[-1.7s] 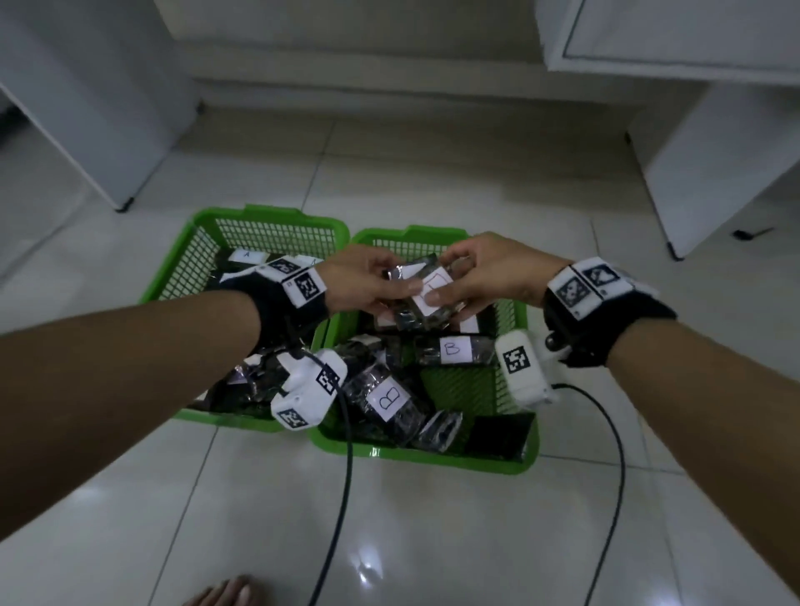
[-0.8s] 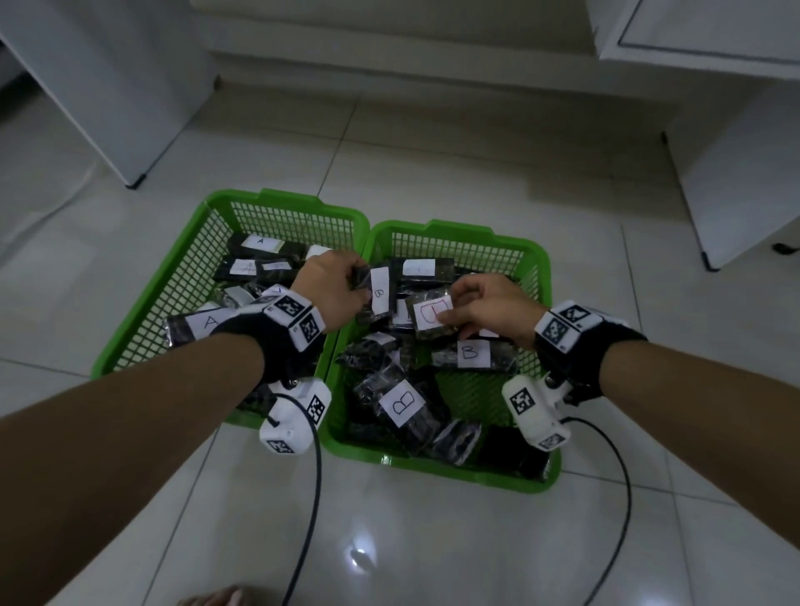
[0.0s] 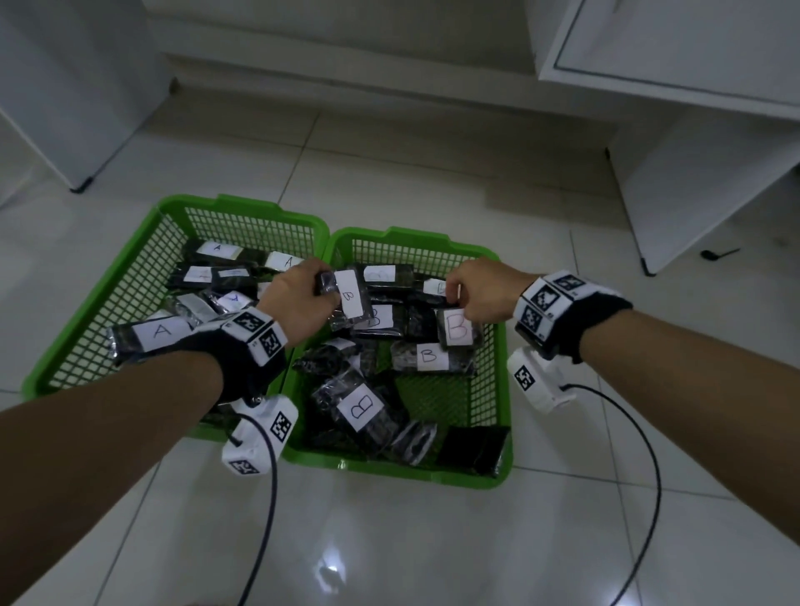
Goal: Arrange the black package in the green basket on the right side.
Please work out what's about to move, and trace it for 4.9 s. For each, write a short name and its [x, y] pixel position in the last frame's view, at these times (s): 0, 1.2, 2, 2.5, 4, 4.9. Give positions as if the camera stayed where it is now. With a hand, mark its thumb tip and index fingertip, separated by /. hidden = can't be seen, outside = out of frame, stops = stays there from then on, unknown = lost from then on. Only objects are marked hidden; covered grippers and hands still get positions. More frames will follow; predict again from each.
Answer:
black package with bold B label: [346, 296] [373, 316] [362, 320] [362, 320] [358, 291] [376, 314]
black package with large B label: [359, 407] [359, 407] [360, 407] [411, 347] [410, 314] [446, 281]
left hand: [334, 291]/[333, 280] [377, 314]/[373, 302] [336, 370]/[352, 343] [343, 311]/[340, 329] [343, 315]/[350, 276] [354, 333]/[371, 290]
right hand: [471, 310]/[457, 308] [437, 320]/[452, 282] [356, 400]/[389, 381] [407, 346]/[383, 326] [416, 348]/[422, 301] [447, 324]/[456, 288]

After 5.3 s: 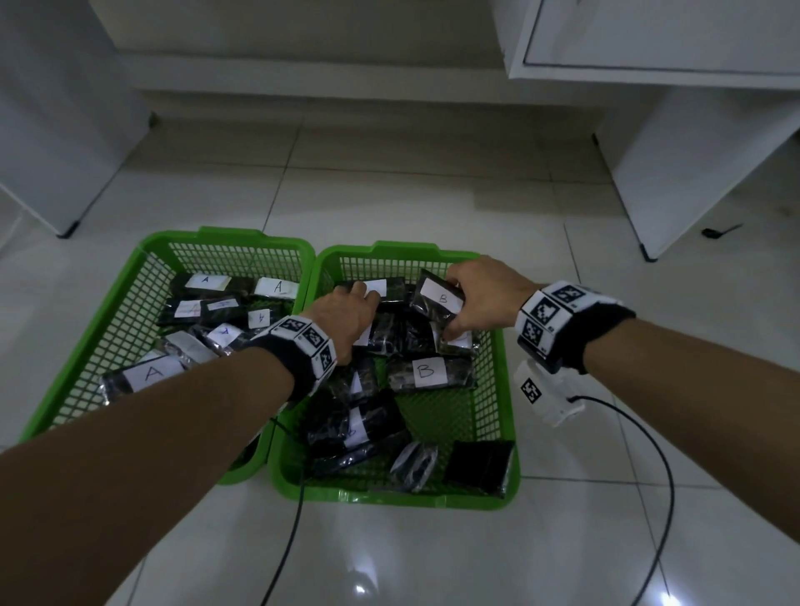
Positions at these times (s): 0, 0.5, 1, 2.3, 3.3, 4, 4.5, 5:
black package with large B label: [439, 297] [441, 299] [430, 313] [357, 286] hidden hidden hidden hidden
left hand: [338, 356]/[364, 306] [336, 352]/[361, 302] [323, 300]/[330, 243] [325, 299]/[325, 244] [325, 296]/[323, 244] [326, 304]/[321, 256] [312, 310]/[322, 256] [318, 311]/[322, 256]
right hand: [446, 341]/[453, 305] [446, 343]/[453, 307] [458, 331]/[458, 315] [386, 297]/[392, 299] [350, 307]/[360, 287] [350, 309]/[360, 294] [350, 306]/[357, 291] [353, 313]/[359, 291]

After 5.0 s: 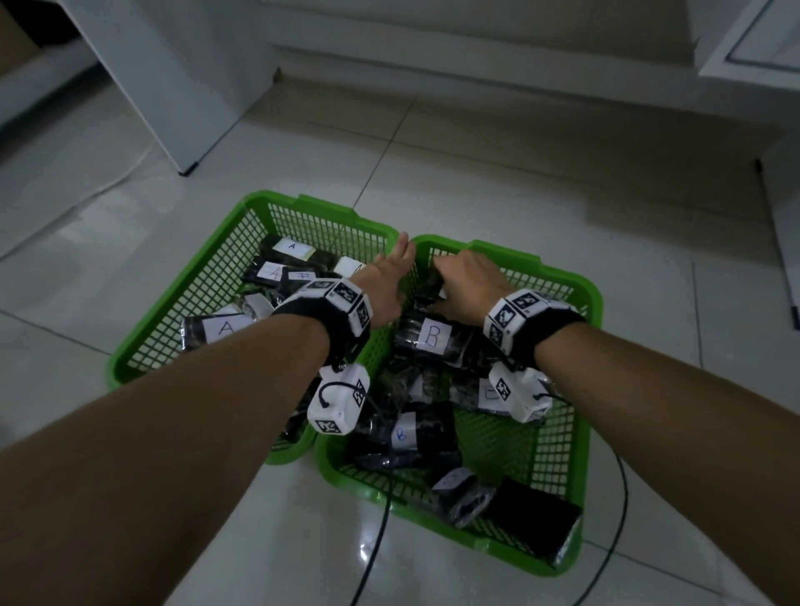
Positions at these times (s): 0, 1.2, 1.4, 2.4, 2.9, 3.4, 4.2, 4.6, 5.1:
slim black package with blue B label: hidden hidden hidden [486, 274] [383, 330] [365, 330] [418, 355] [414, 361] [411, 354]
short black package with B label: [415, 384] [415, 384] [415, 384] [415, 384] [415, 384] [406, 382] [540, 299] [543, 360] [543, 359]
left hand: [396, 298]/[413, 242] [403, 287]/[413, 235] [388, 281]/[403, 272] [391, 327]/[395, 288] [374, 322]/[373, 293] [339, 308]/[353, 285] [401, 335]/[412, 318] [401, 341]/[408, 320] [391, 331]/[395, 317]
right hand: [430, 308]/[442, 286] [421, 351]/[410, 314] [422, 392]/[387, 367] [487, 306]/[501, 282] [421, 366]/[420, 347] [422, 390]/[415, 362] [552, 299]/[535, 276] [502, 325]/[511, 345] [477, 397]/[487, 396]

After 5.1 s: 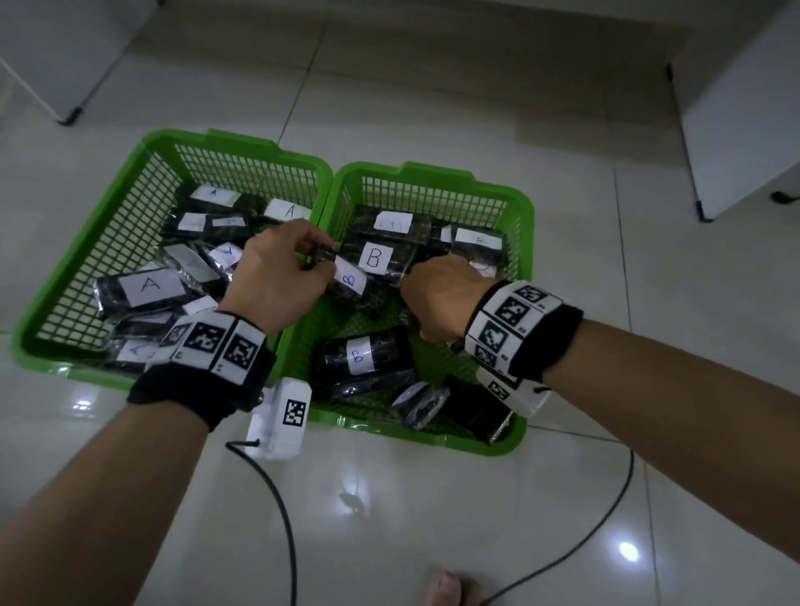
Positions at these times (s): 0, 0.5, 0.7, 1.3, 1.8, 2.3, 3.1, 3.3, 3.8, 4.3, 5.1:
slim black package with blue B label: [351, 279] [349, 278] [343, 259] [404, 209] stops
short black package with B label: [480, 267] [480, 266] [480, 266] [485, 195] [491, 188] [485, 174] [466, 164] [402, 199] [368, 232] [371, 240] [366, 236]
left hand: [329, 259]/[331, 246] [329, 262]/[331, 248] [312, 241]/[318, 226] [382, 193]/[388, 183] [387, 226]/[389, 200] [378, 215]/[389, 192] [446, 175]/[440, 159] [404, 180]/[408, 159] [381, 258]/[384, 219] [367, 274]/[380, 214] [403, 190]/[413, 174]
right hand: [424, 316]/[433, 311] [417, 334]/[431, 297] [420, 239]/[456, 258] [493, 185]/[498, 177] [501, 177]/[506, 174] [498, 180]/[503, 167] [471, 186]/[484, 173] [488, 229]/[487, 213] [458, 253]/[482, 232] [464, 249]/[484, 227] [473, 288]/[485, 246]

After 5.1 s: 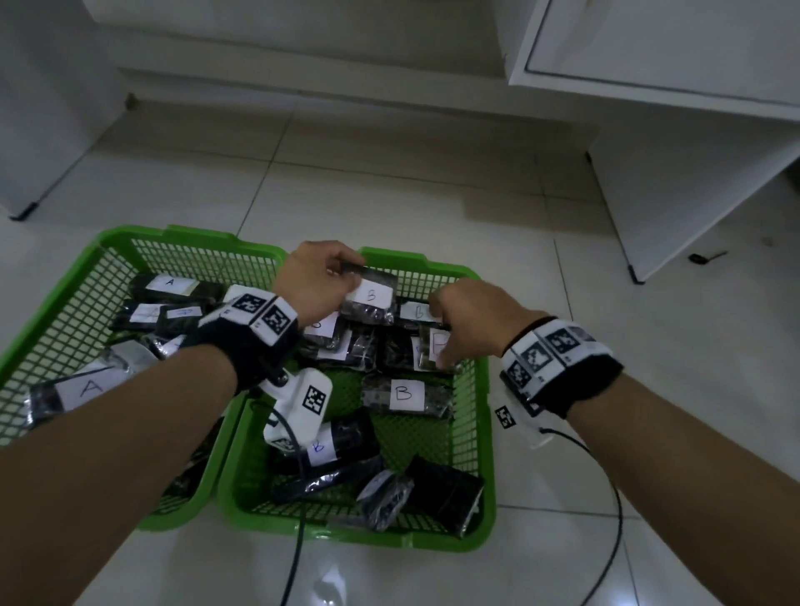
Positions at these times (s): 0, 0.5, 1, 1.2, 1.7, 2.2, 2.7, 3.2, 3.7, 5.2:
small black package with red B label: [439, 346] [417, 306] [406, 313] [415, 311] stops
shiny black package with small B label: [370, 295] [339, 288] [340, 316] [346, 335] [359, 412] [371, 409] [371, 409] [371, 409] [371, 409] [441, 328]
flat black package, labelled on one side: [445, 494] [445, 494] [445, 494] [445, 494] [436, 425] [428, 358] [422, 304] [414, 353] [415, 344] [413, 355]
left hand: [359, 276]/[367, 261] [324, 277]/[331, 262] [327, 300]/[337, 283] [328, 317]/[347, 306] [353, 378]/[373, 374] [374, 350]/[380, 358] [382, 310]/[389, 303] [387, 376]/[387, 349] [386, 342]/[386, 335] [362, 337]/[372, 329]
right hand: [434, 366]/[442, 324] [421, 333]/[433, 308] [419, 334]/[428, 314] [405, 449]/[427, 431] [445, 424]/[451, 411] [433, 288]/[430, 308] [421, 349]/[432, 292] [434, 394]/[440, 350] [441, 342]/[443, 331] [448, 367]/[459, 318]

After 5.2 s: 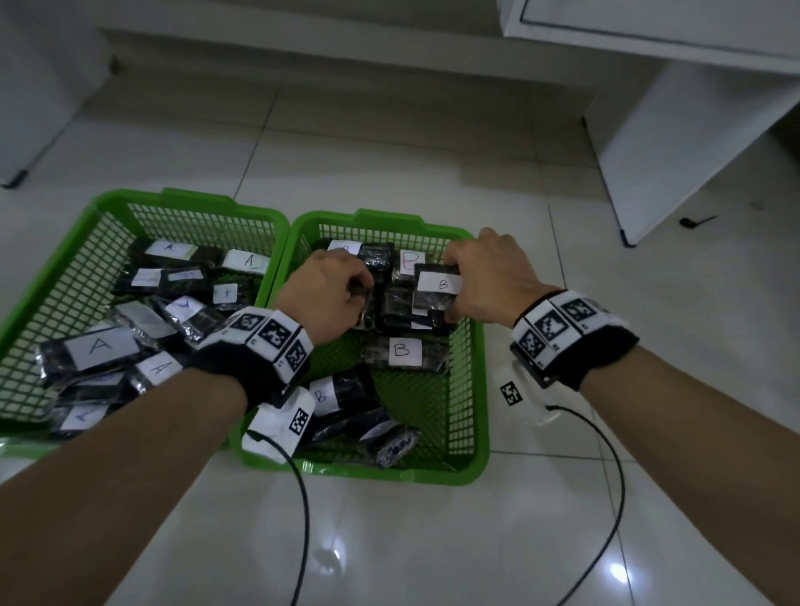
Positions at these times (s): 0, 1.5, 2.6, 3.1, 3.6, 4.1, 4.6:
shiny black package with small B label: [438, 286] hidden [426, 303] [426, 303] [426, 303] [408, 301] [427, 304]
black package in crinkled clear wrap: [389, 442] [375, 324] [433, 270] [386, 337] [387, 347] [413, 347] [413, 347]
thick black package with blue B label: [331, 395] [331, 395] [337, 308] [314, 267] [325, 293] [326, 286] [370, 257]
left hand: [360, 295]/[370, 287] [343, 310]/[360, 292] [334, 351]/[327, 299] [324, 303]/[296, 265] [333, 326]/[312, 278] [339, 308]/[316, 257] [358, 294]/[360, 245]
right hand: [444, 323]/[455, 276] [378, 324]/[371, 327] [434, 254]/[423, 255] [396, 364]/[393, 332] [425, 344]/[409, 337] [404, 312]/[410, 282] [396, 270]/[400, 225]

